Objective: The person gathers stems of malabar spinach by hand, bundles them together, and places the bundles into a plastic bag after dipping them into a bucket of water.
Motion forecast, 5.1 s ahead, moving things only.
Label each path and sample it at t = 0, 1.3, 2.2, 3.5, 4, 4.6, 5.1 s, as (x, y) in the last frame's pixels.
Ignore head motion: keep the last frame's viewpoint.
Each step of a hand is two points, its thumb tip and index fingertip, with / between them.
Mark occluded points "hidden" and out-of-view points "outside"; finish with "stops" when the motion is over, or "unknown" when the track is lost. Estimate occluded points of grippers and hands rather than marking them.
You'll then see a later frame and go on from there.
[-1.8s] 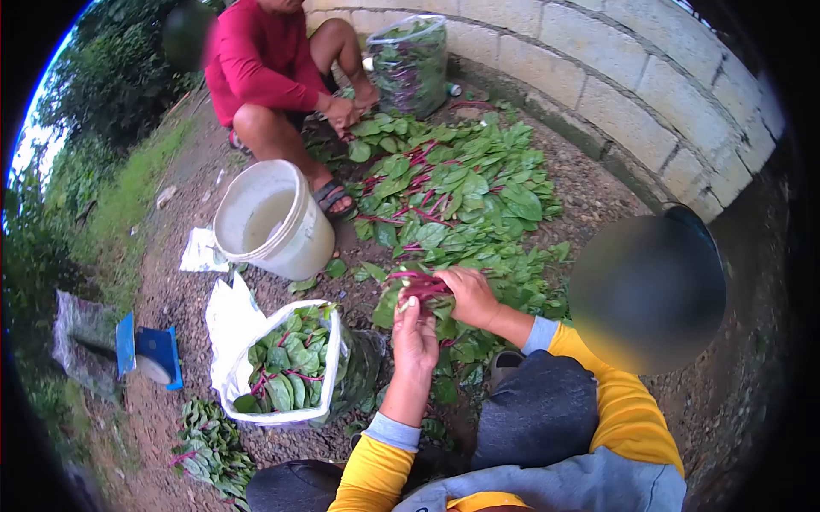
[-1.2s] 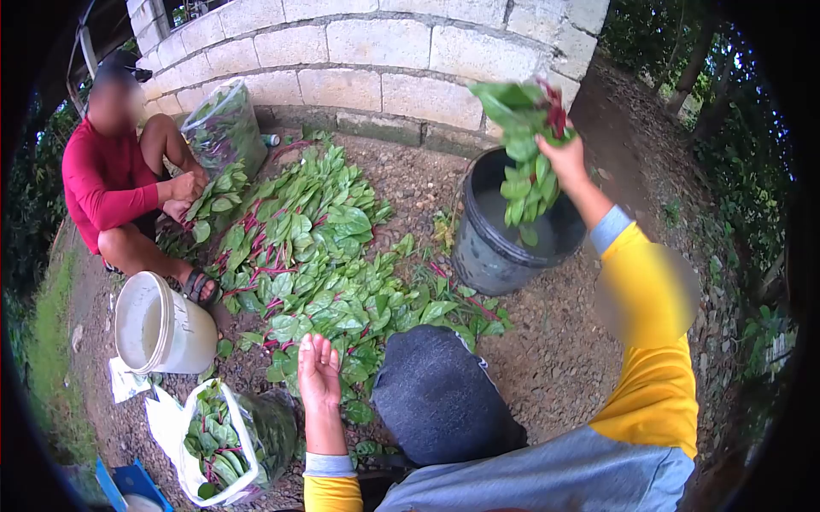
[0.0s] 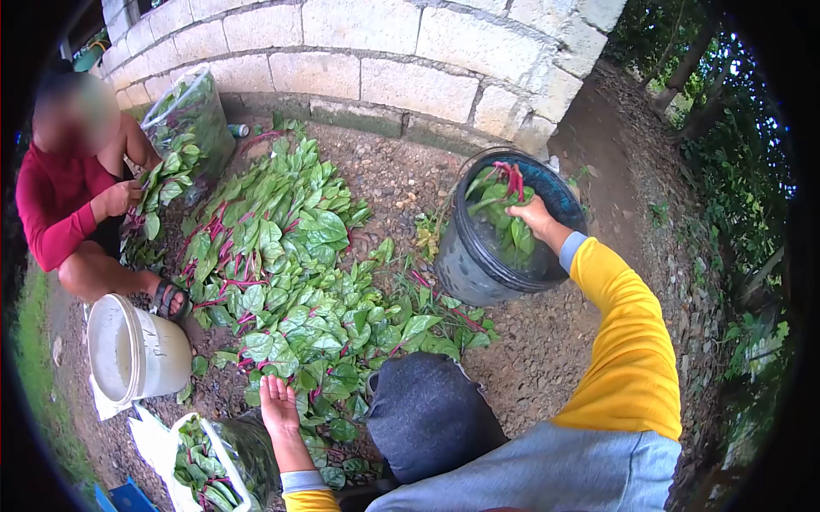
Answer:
bundle of malabar spinach: (504, 205) (513, 171) (525, 173) (156, 491) (205, 496) (215, 494) (216, 490)
left hand: (258, 383)/(263, 376) (168, 492)/(160, 485) (175, 507)/(162, 504) (181, 509)/(188, 508) (178, 507)/(182, 507) (173, 509)/(177, 510) (172, 510)/(176, 511)
right hand: (507, 211)/(509, 196) (516, 158)/(525, 138) (530, 153)/(532, 136) (153, 494)/(136, 481) (219, 511)/(201, 510) outside outside

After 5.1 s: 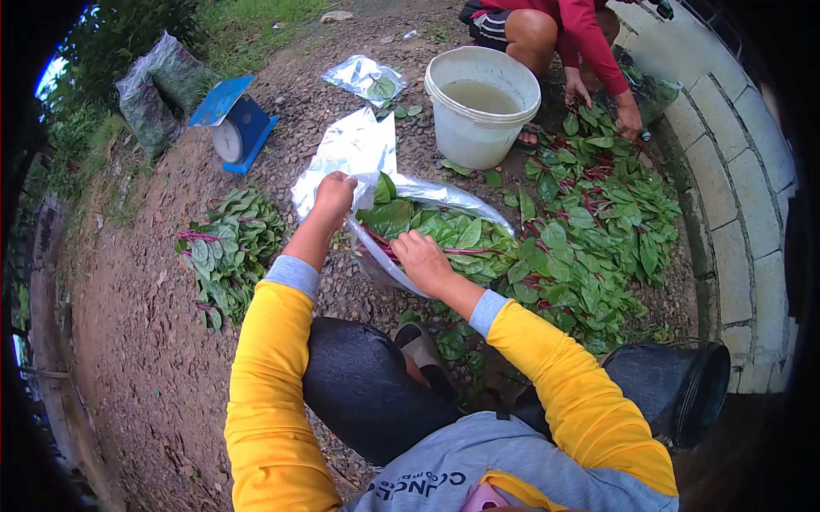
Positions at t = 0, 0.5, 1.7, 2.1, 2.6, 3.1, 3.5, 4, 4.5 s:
bundle of malabar spinach: (442, 239) (438, 241) (442, 231) (445, 222) (437, 226) stops
left hand: (356, 179)/(354, 184) (354, 179)/(352, 183) (442, 257)/(453, 229) (443, 258)/(451, 235) (357, 225)/(337, 184) (543, 240)/(530, 211) (538, 295)/(534, 288) (537, 309)/(535, 309) (543, 310)/(540, 309)
right hand: (403, 255)/(398, 249) (397, 256)/(392, 251) (511, 223)/(507, 225) (520, 195)/(523, 199) (533, 205)/(535, 204) (595, 234)/(595, 232) (565, 316)/(563, 314) (567, 306)/(569, 294) (598, 287)/(593, 278)

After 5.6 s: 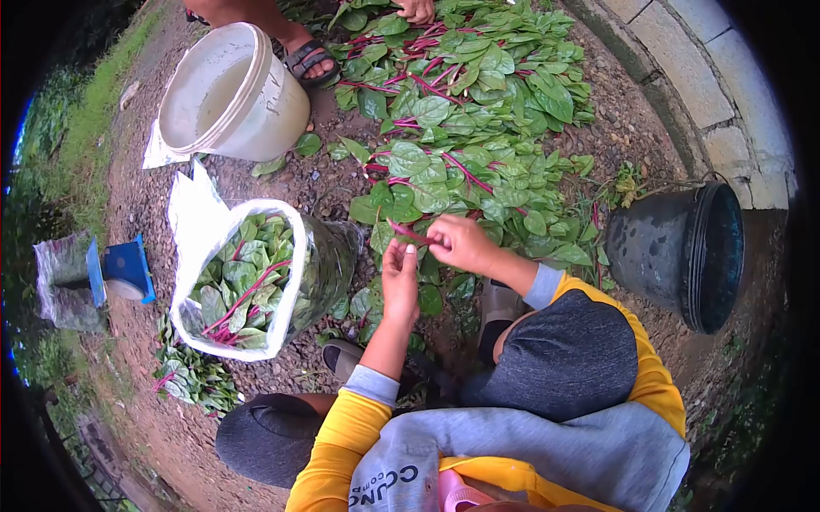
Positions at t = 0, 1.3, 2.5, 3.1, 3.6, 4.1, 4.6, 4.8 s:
bundle of malabar spinach: (436, 250) (414, 273) stops
left hand: (409, 247)/(402, 239) (389, 255)/(383, 249) (372, 258)/(380, 253) (376, 260)/(379, 252) (377, 259)/(381, 251) (385, 255)/(388, 245) (377, 259)/(383, 255) (377, 260)/(382, 256)
right hand: (435, 247)/(437, 238) (418, 255)/(418, 249) (464, 230)/(461, 222) (470, 220)/(466, 214) (461, 197)/(456, 193) (416, 255)/(412, 252) (441, 214)/(447, 203) (446, 208)/(451, 196)

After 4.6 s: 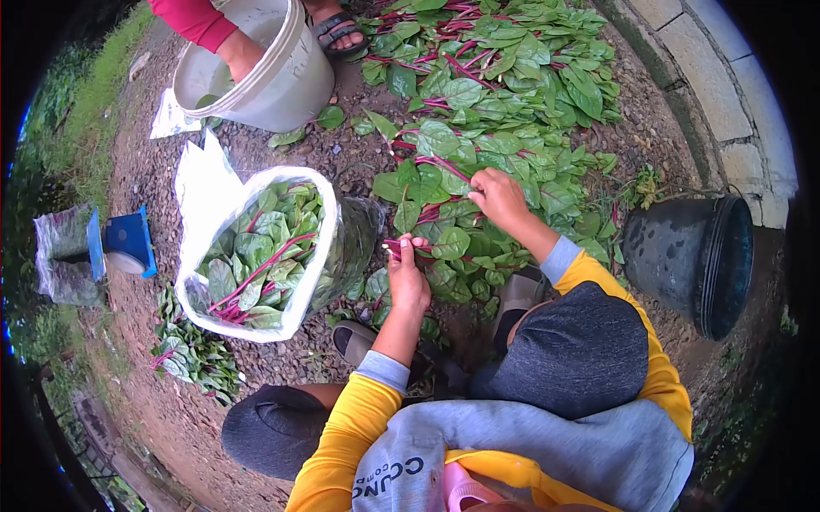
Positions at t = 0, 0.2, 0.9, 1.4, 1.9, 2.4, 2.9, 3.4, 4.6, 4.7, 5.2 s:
right hand: (471, 198)/(478, 187) (476, 192)/(482, 180) (440, 269)/(440, 259) (480, 218)/(480, 215) (491, 214)/(486, 209) (487, 218)/(483, 213) (506, 164)/(519, 158) (421, 238)/(428, 235) (461, 197)/(459, 187) (465, 186)/(464, 177) (504, 116)/(503, 105)

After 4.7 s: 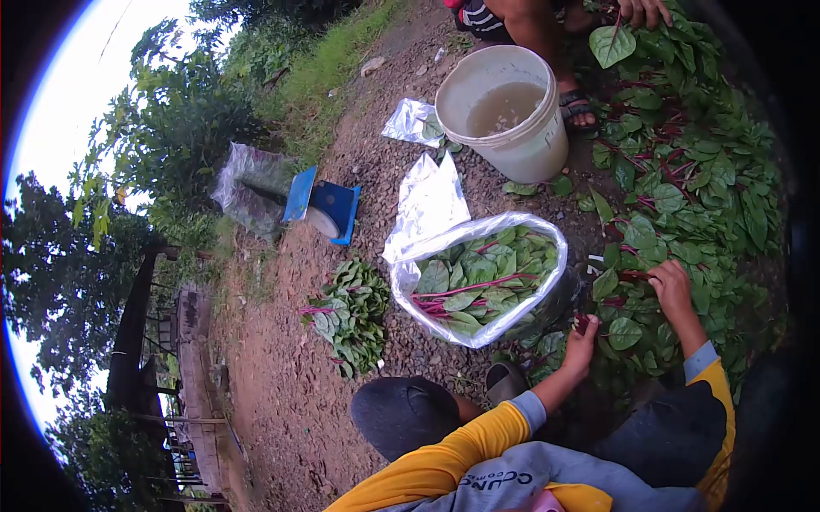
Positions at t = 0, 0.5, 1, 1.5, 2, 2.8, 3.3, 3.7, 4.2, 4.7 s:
right hand: (653, 283)/(654, 275) (695, 231)/(696, 222) (615, 337)/(615, 328) (650, 299)/(652, 294) (655, 295)/(656, 290) (641, 328)/(640, 318) (621, 348)/(618, 342) (649, 303)/(650, 301) (634, 328)/(635, 322) (634, 319)/(635, 316)

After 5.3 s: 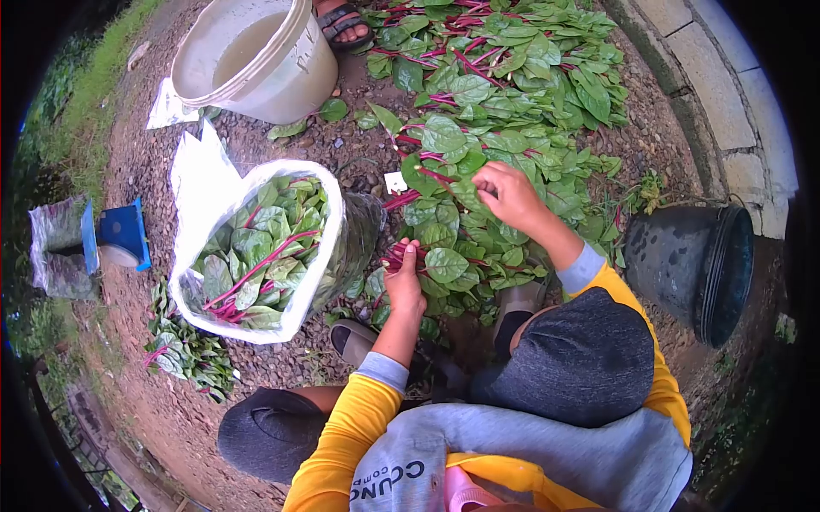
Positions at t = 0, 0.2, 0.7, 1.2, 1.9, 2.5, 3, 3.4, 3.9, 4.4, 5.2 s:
right hand: (478, 195)/(478, 189) (459, 236)/(459, 231) (486, 215)/(486, 213) (520, 192)/(519, 185) (448, 230)/(442, 234) (433, 220)/(431, 217) (419, 197)/(418, 193) (422, 207)/(423, 202) (499, 140)/(496, 127) (427, 253)/(428, 240) (455, 215)/(454, 210)

